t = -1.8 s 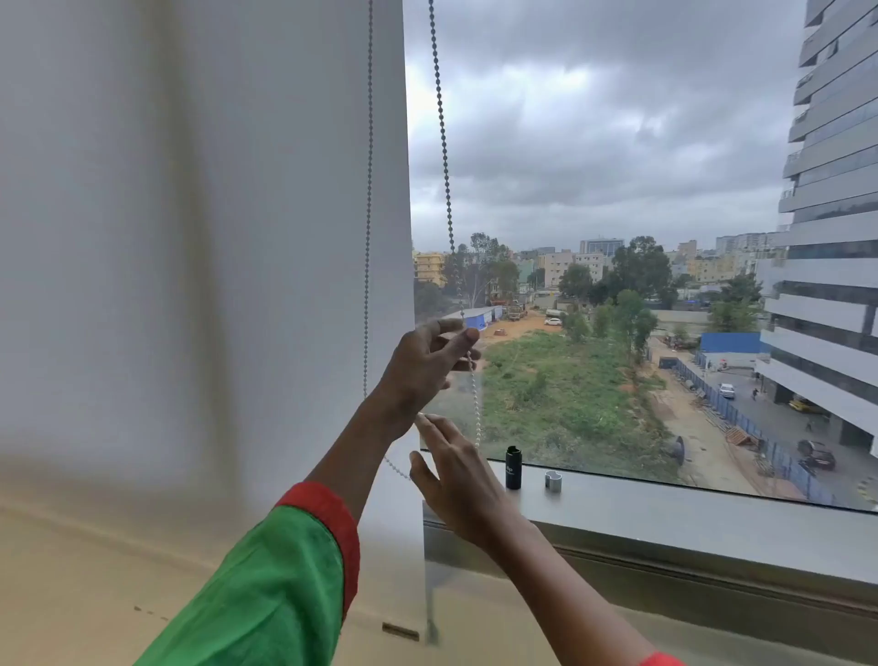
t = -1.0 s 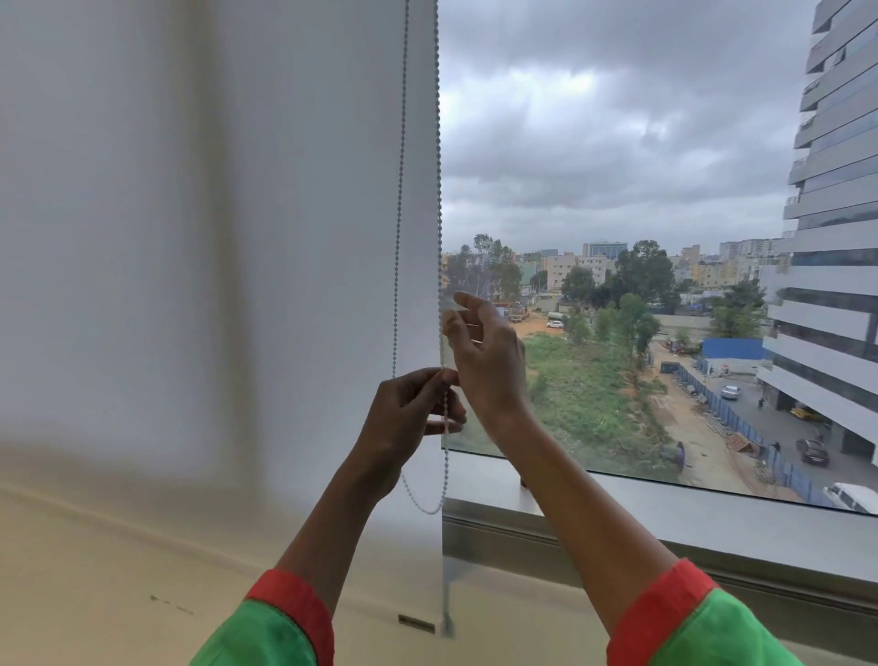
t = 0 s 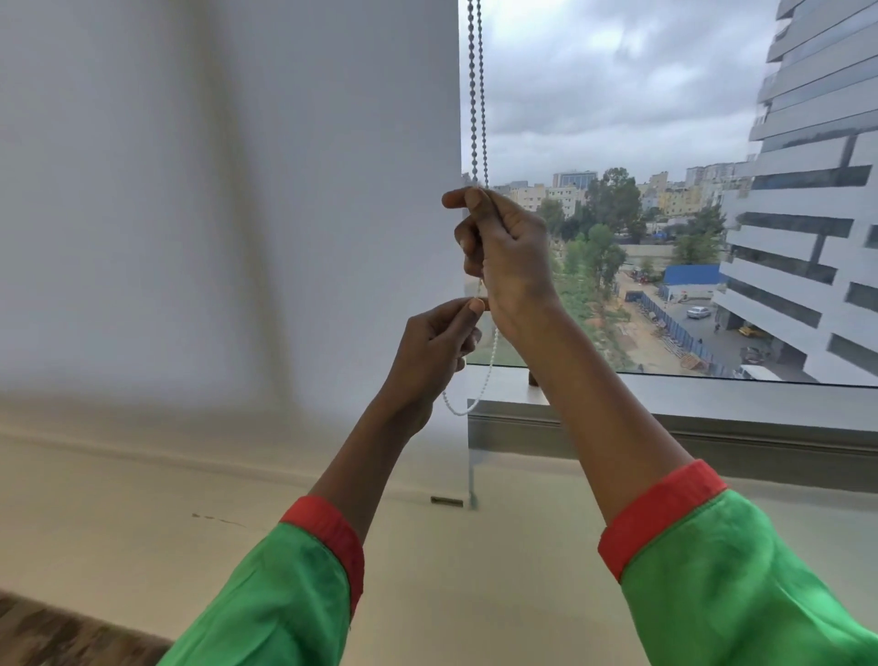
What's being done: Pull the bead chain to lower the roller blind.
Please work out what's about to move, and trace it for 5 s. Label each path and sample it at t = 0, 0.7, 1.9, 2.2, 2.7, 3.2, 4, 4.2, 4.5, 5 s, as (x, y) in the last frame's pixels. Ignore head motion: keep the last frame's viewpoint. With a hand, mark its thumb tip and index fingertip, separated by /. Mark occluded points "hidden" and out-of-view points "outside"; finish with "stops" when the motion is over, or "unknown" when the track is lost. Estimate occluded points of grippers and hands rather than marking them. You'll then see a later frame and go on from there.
white bead chain: (477, 178) (588, 131) (545, 163) (568, 138) (548, 173) (529, 112) (541, 139) (540, 162) (517, 84) (511, 190)
white roller blind: (233, 233) (238, 193) (182, 160) (186, 166) (185, 161) (189, 139) (186, 125) (185, 111) (177, 92) (140, 55)
left hand: (480, 299)/(502, 309) (515, 158)/(542, 156) (542, 309)/(576, 303) (561, 327)/(585, 320) (471, 221)/(483, 213) (521, 151)/(564, 154) (472, 206)/(497, 195) (499, 108)/(525, 105) (509, 114)/(547, 115) (507, 215)/(544, 229)
right hand: (473, 197)/(446, 203) (581, 189)/(553, 202) (608, 181)/(549, 213) (566, 172)/(525, 174) (535, 273)/(516, 280) (554, 275)/(513, 280) (537, 195)/(511, 199) (535, 236)/(518, 242) (504, 271)/(498, 287) (509, 84)/(473, 88)

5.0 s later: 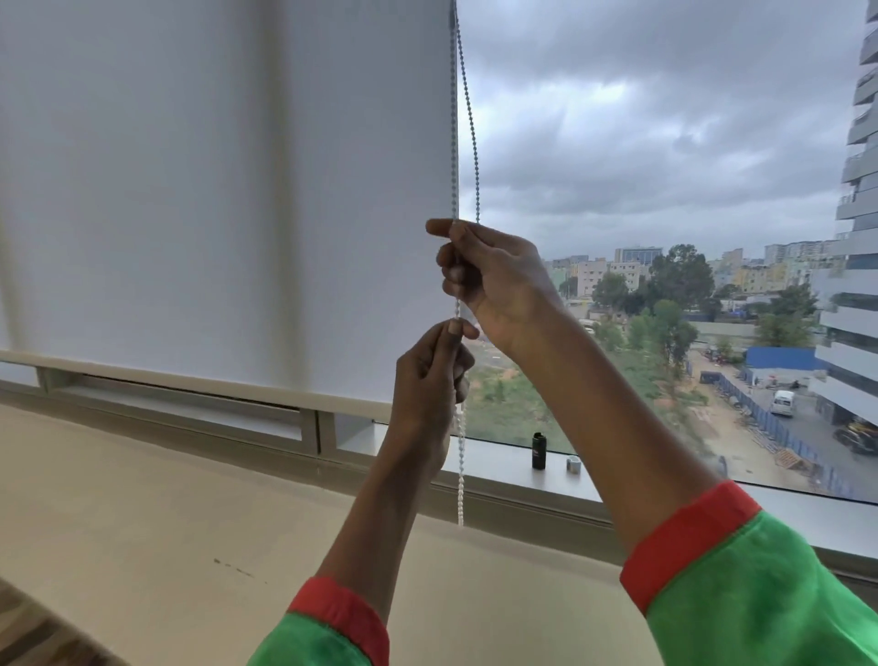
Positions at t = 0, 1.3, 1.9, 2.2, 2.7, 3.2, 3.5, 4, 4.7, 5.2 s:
white bead chain: (458, 305) (475, 199) (468, 235) (451, 232) (487, 190) (464, 224) (469, 134) (508, 45) outside (495, 31)
white roller blind: (228, 192) (228, 151) (246, 130) (246, 117) (211, 70) (190, 7) outside outside outside outside
left hand: (455, 324)/(483, 337) (476, 338)/(506, 344) (456, 263)/(483, 255) (452, 268)/(479, 267) (495, 336)/(526, 345) (447, 139)/(473, 135) (474, 183)/(504, 171) (491, 215)/(530, 208) (456, 52)/(480, 47) (493, 185)/(529, 190)
right hand: (456, 231)/(431, 232) (473, 221)/(450, 221) (466, 400)/(450, 400) (478, 361)/(457, 358) (485, 210)/(460, 214) (462, 307)/(443, 319) (463, 298)/(443, 321) (503, 77)/(476, 80) (475, 214)/(452, 197) (494, 62)/(468, 65)

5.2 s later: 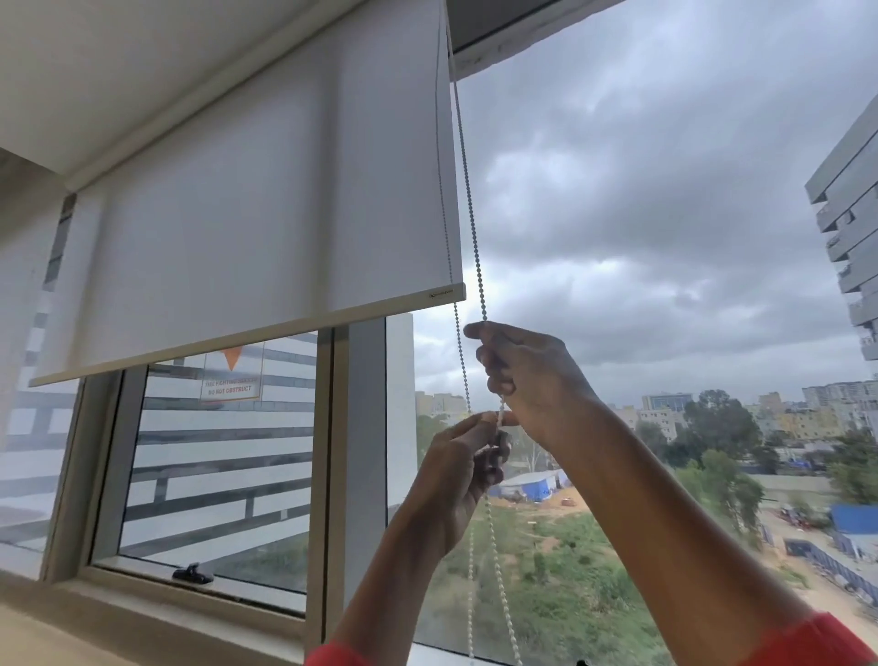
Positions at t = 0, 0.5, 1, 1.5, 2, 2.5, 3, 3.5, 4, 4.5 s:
white bead chain: (483, 313) (462, 395) (490, 299) (459, 327) (464, 310) (476, 308) (447, 301) (473, 296) (489, 376) (513, 460)
white roller blind: (268, 199) (278, 190) (276, 168) (284, 164) (281, 151) (280, 137) (281, 138) (286, 120) (309, 135) hidden
left hand: (493, 414)/(522, 421) (462, 309)/(477, 308) (509, 422)/(533, 426) (450, 305)/(478, 306) (476, 329)/(491, 335) (494, 414)/(519, 426) (454, 320)/(469, 314) (483, 361)/(501, 355) (500, 457)/(525, 468) (531, 573)/(546, 578)
right hand: (484, 333)/(464, 336) (461, 439)/(443, 439) (486, 314)/(471, 319) (460, 380)/(442, 388) (494, 376)/(477, 375) (475, 330)/(459, 335) (458, 418)/(444, 425) (485, 308)/(473, 323) (495, 426)/(486, 422) (522, 534)/(513, 529)

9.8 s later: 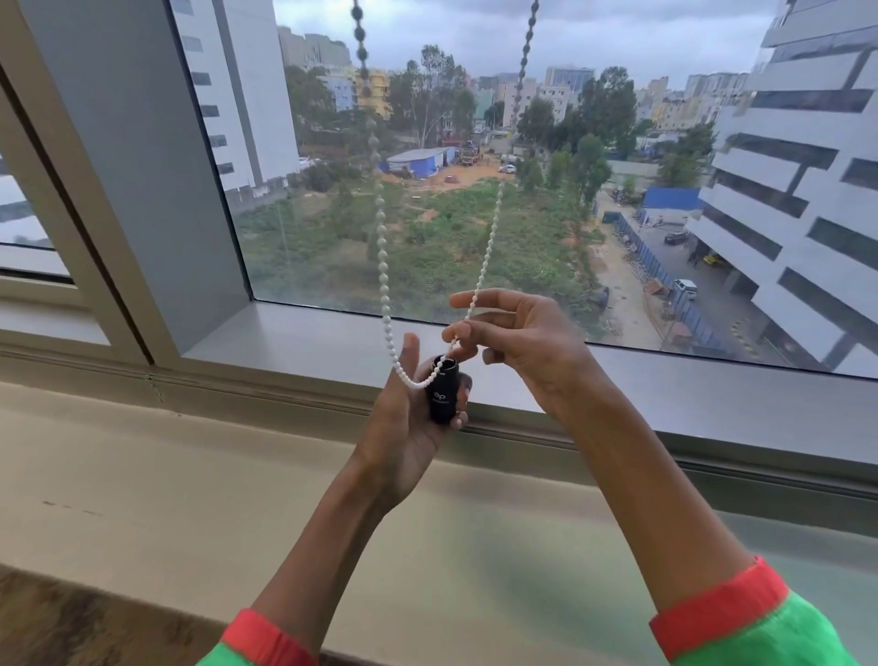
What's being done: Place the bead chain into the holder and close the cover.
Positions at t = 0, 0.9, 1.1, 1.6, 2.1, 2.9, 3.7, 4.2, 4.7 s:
white bead chain: (381, 233) (508, 228) (467, 226) (470, 223) (499, 220) (497, 217) (481, 220) (511, 212) (509, 213)
black chain holder: (442, 390) (472, 361) (457, 359) (469, 358) (475, 350) (471, 337) (477, 343) (477, 321) (474, 331)
small silver holder cover: (581, 359) (581, 359) (581, 359) (570, 354) (540, 310) (490, 296) (486, 299) (490, 276) (491, 273)
left hand: (432, 335)/(483, 351) (502, 382)/(506, 337) (486, 378)/(494, 335) (489, 381)/(510, 341) (499, 371)/(510, 335) (496, 350)/(501, 334) (483, 364)/(496, 330) (497, 347)/(496, 308) (515, 344)/(506, 306)
right hand: (453, 331)/(452, 306) (517, 320)/(519, 297) (598, 303)/(603, 281) (559, 364)/(574, 337) (561, 317)/(539, 305) (500, 315)/(488, 278) (494, 323)/(471, 278) (498, 302)/(479, 259) (500, 301)/(475, 289)

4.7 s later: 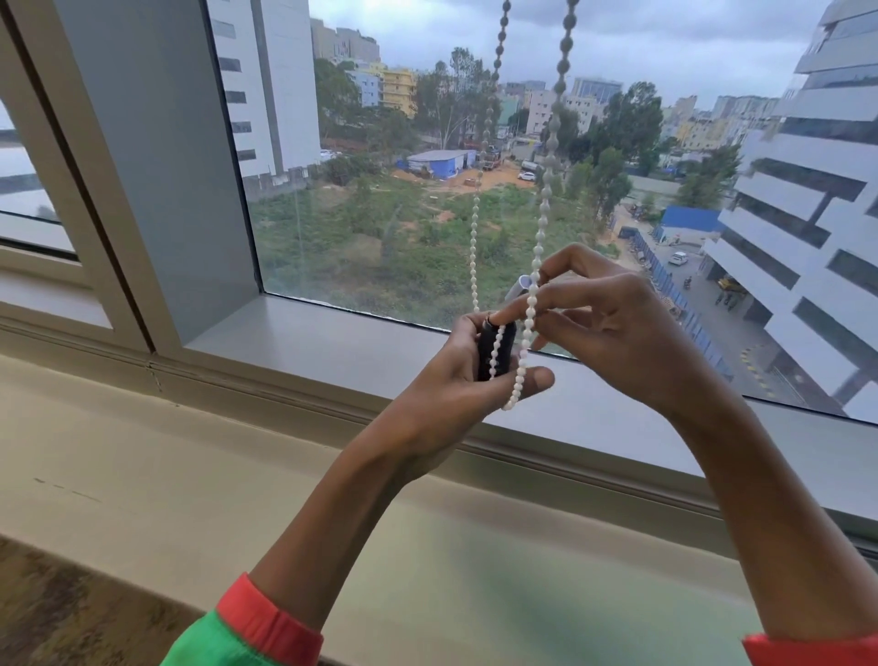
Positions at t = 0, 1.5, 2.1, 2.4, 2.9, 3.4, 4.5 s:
white bead chain: (542, 227) (507, 233) (536, 225) (498, 228) (532, 234) (530, 226) (500, 226)
black chain holder: (494, 350) (515, 371) (504, 368) (511, 374) (522, 387) (522, 376) (442, 416)
small silver holder cover: (519, 291) (542, 333) (545, 324) (535, 326) (545, 342) (534, 326) (444, 373)
left hand: (537, 368)/(529, 326) (516, 361)/(532, 345) (507, 370)/(536, 361) (513, 368)/(543, 351) (524, 382)/(553, 365) (522, 355)/(555, 347) (453, 426)/(439, 366)
right hand: (524, 320)/(498, 305) (552, 364)/(533, 309) (547, 345)/(520, 291) (546, 346)/(517, 296) (550, 355)/(520, 307) (535, 349)/(509, 281) (429, 453)/(444, 320)

